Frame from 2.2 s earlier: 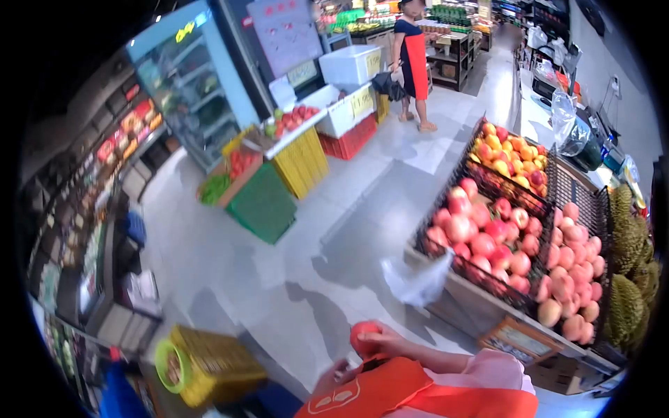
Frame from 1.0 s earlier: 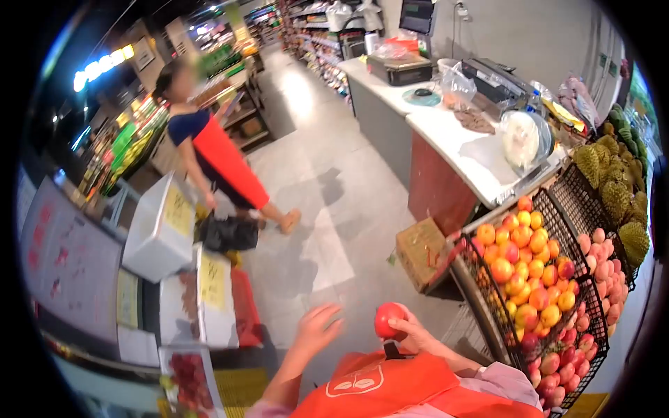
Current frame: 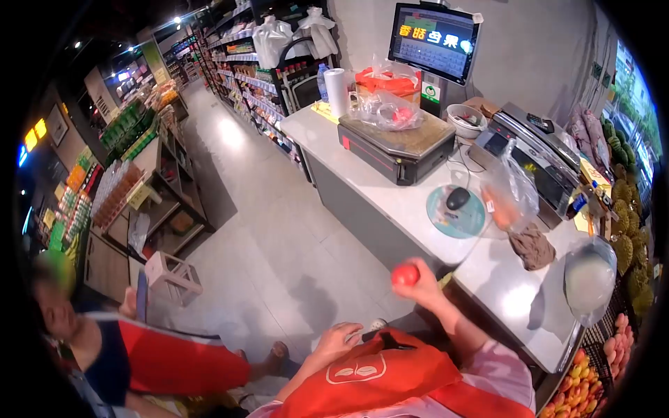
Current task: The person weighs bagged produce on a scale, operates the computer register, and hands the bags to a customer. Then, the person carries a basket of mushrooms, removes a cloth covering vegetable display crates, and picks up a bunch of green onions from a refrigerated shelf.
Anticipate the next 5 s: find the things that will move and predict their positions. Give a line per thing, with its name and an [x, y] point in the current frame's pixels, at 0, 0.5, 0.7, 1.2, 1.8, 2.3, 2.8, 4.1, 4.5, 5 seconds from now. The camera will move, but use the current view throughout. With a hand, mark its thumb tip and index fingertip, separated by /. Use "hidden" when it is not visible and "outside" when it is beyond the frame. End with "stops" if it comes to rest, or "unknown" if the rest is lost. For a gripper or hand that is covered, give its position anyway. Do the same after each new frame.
red tomato: [405, 276] [366, 109] [383, 107] stops
left hand: [359, 336]/[360, 328] [319, 211]/[322, 207] [317, 165]/[320, 161] [334, 146]/[336, 143] [344, 150]/[339, 146] [342, 152]/[338, 146] [343, 149]/[339, 143] [342, 148]/[338, 140] [344, 145]/[340, 139] [337, 103]/[340, 105]
right hand: [393, 289]/[407, 265] [361, 117]/[367, 99] [379, 114]/[385, 99] [423, 146]/[431, 139] [449, 187]/[458, 182] [449, 191]/[459, 185] [449, 189]/[460, 183] [449, 190]/[461, 186] [449, 187]/[460, 181] [400, 183]/[406, 183]

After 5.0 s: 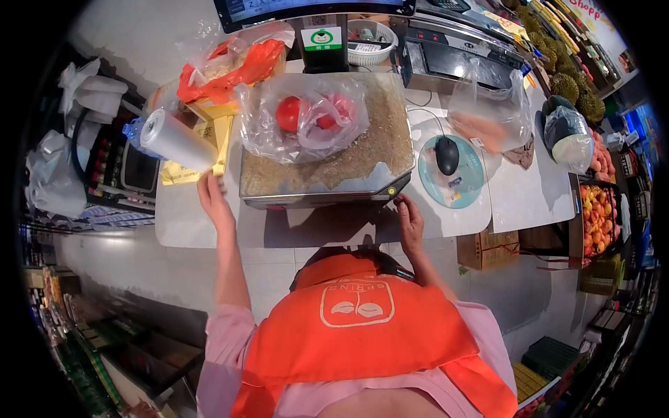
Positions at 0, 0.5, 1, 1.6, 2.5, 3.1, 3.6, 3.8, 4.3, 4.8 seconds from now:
red tomato: [292, 114] [292, 114] [293, 116] [286, 126] [353, 167] [524, 236] hidden hidden hidden hidden
clear plastic bag of tomatoes: [303, 118] [313, 120] [309, 89] [300, 93] [371, 122] [527, 214] [525, 184] [522, 197] [530, 195] [532, 259]
clear plastic bag of carrots: [489, 115] [489, 115] [489, 115] [489, 115] [489, 115] [489, 115] [489, 115] [489, 115] [496, 120] [548, 164]
small white price label: hidden [392, 203] [412, 196] [322, 131] [372, 164] [566, 263] hidden hidden hidden hidden
left hand: [212, 177]/[213, 171] [282, 126]/[289, 114] [295, 4]/outside outside outside [610, 215]/[612, 199] [584, 228]/[591, 208] [563, 185]/[570, 173] [511, 88]/[496, 75] [577, 147]/[584, 139]
right hand: [400, 206]/[399, 196] [396, 209]/[399, 208] [414, 209]/[417, 209] [324, 138]/[329, 129] [395, 172]/[394, 162] [500, 241]/[496, 232] [546, 194]/[556, 188] [564, 189]/[557, 188] [574, 208]/[565, 208] [583, 282]/[579, 275]

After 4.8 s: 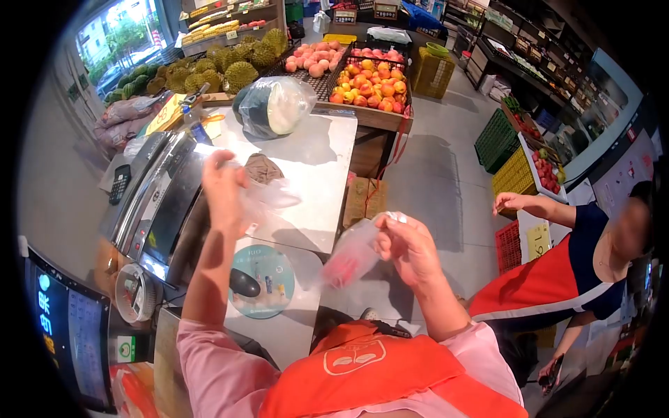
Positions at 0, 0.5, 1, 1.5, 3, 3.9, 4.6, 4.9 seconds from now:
clear plastic bag of tomatoes: [351, 256] [459, 289] [494, 277] [490, 277] hidden hidden hidden hidden
clear plastic bag of carrots: [256, 204] [422, 245] [484, 288] [477, 274] hidden hidden hidden hidden
left hand: [236, 170]/[231, 154] [453, 216]/[453, 202] [516, 246]/[519, 239] [511, 256]/[511, 252] [493, 185]/[492, 186] unknown
right hand: [392, 221]/[380, 226] [481, 257]/[475, 248] [510, 260]/[508, 254] [506, 261]/[504, 258] [539, 204]/[544, 204] [487, 97]/[485, 102] [470, 70]/[469, 74] [460, 58]/[460, 61]

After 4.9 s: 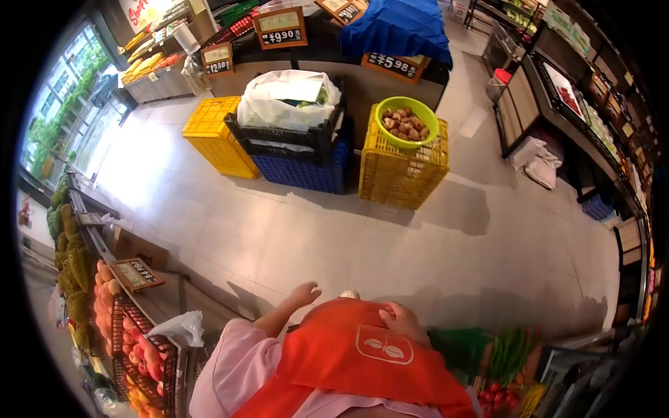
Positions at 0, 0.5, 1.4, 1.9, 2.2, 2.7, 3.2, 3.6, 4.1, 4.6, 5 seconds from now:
green basket of mushrooms: [407, 122] [407, 122] [407, 122] [407, 124] [402, 129] [480, 124] [517, 109] [514, 82] [496, 57] [482, 38] [472, 26]
left hand: [320, 292]/[316, 285] [359, 196]/[355, 193] [288, 102]/[288, 106] [383, 123]/[380, 130] [393, 144]/[391, 143] [469, 125]/[468, 123] [508, 103]/[507, 104] [510, 76]/[508, 76] [492, 51]/[492, 52] [478, 33]/[477, 34] [471, 23]/[471, 24]
right hand: [382, 311]/[385, 304] [405, 182]/[404, 184] [386, 127]/[390, 131] [429, 156]/[432, 159] [473, 199]/[473, 203] [506, 110]/[506, 105] [518, 92]/[517, 91] [514, 70]/[514, 69] [506, 45]/[505, 44] [491, 33]/[491, 32] [476, 19]/[472, 17]

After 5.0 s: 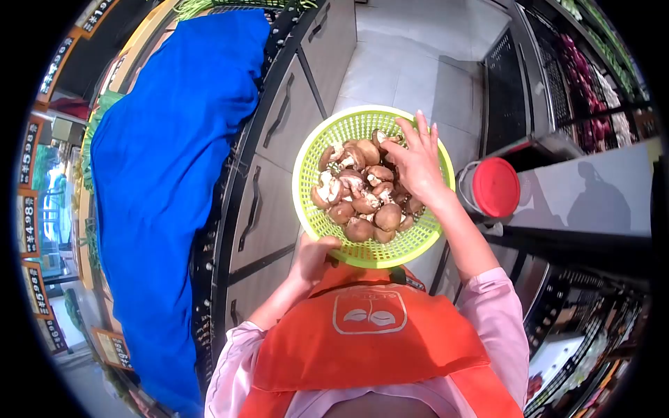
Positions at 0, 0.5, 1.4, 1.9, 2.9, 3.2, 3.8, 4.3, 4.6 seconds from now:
green basket of mushrooms: [373, 186] [377, 58] outside [373, 0] outside outside [169, 60] stops
large blue cloth: [162, 188] [162, 188] [162, 188] [162, 188] [226, 130] [249, 92] [239, 134] [251, 175] [249, 178]
left hand: [335, 244]/[340, 234] [340, 117]/[342, 112] [357, 20]/[350, 22] [286, 10]/[282, 33] [172, 68]/[167, 61] [253, 73]/[250, 69] [241, 78]/[234, 67] [214, 59]/[207, 47] [143, 209]/[132, 198]
right hand: [400, 156]/[385, 142] [422, 73]/[421, 63] [417, 5]/[409, 9] [427, 9]/[408, 4] outside outside [210, 31]/[206, 37] [245, 51]/[233, 48] [234, 3]/outside

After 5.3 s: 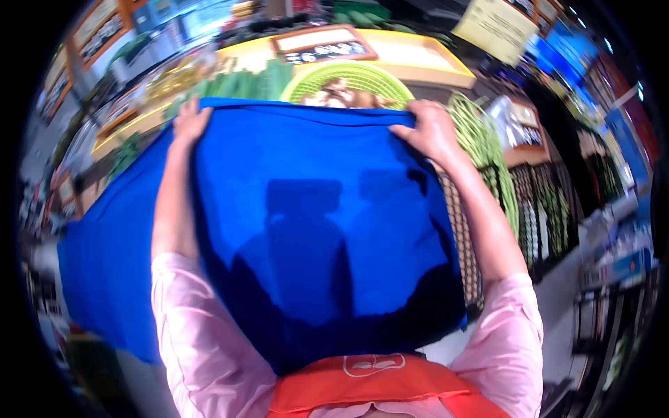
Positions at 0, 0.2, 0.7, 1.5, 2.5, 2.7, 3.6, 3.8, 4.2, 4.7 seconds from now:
large blue cloth: [287, 230] [305, 240] [370, 316] [324, 364] [153, 222] [178, 224] [154, 253] [149, 242] [141, 229] [135, 240]
left hand: [210, 108]/[195, 92] [207, 110]/[196, 92] [373, 209]/[380, 188] [233, 303]/[245, 291] [204, 42]/[182, 18] [229, 91]/[213, 73] [112, 206]/[109, 201] [127, 197]/[120, 183] [91, 132]/[92, 131] [108, 178]/[101, 161]
right hand: [395, 128]/[407, 113] [401, 166]/[404, 153] [414, 232]/[420, 190] [455, 381]/[446, 369] outside [260, 76]/[268, 68] [269, 121]/[253, 108] [274, 106]/[268, 86] [291, 17]/[296, 3] [244, 97]/[242, 75]

